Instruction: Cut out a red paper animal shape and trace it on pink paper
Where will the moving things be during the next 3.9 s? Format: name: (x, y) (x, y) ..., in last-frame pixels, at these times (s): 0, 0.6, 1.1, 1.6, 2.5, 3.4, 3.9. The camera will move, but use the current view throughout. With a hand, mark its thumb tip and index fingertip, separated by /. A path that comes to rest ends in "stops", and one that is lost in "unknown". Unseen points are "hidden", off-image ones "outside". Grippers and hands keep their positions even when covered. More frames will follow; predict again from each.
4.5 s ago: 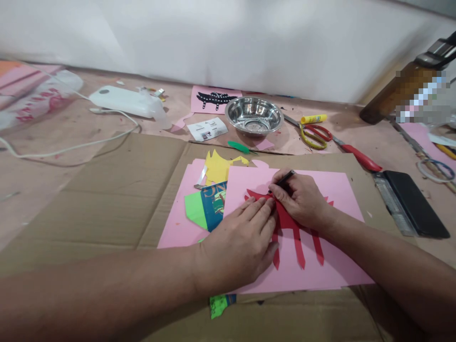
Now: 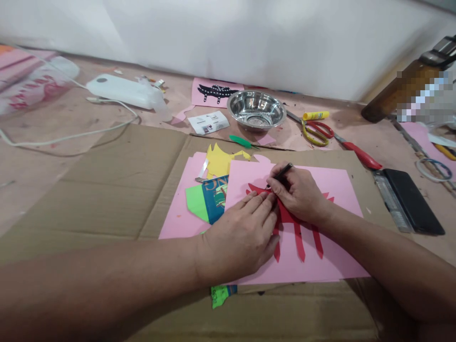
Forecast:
black pen: (281, 174) (284, 173) (288, 171) (292, 169) (288, 171) (274, 164) (270, 169)
left hand: (280, 236)/(277, 212) (280, 235)/(279, 209) (280, 235)/(278, 210) (280, 234)/(279, 210) (291, 245)/(278, 210) (289, 241)/(277, 214) (283, 238)/(273, 202)
right hand: (270, 179)/(270, 184) (273, 180)/(274, 184) (276, 179)/(276, 182) (279, 175)/(279, 177) (276, 178)/(276, 178) (259, 170)/(262, 170) (260, 175)/(261, 177)

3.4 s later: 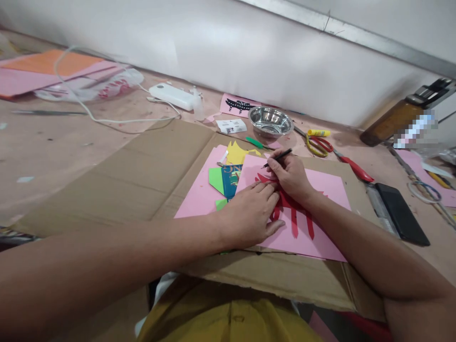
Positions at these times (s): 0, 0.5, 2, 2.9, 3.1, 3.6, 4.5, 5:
black pen: (279, 158) (275, 162) (272, 163) stops
left hand: (284, 222)/(276, 202) (280, 219)/(274, 191) stops
right hand: (266, 161)/(269, 163) (267, 165)/(266, 168) (264, 167)/(264, 170) stops

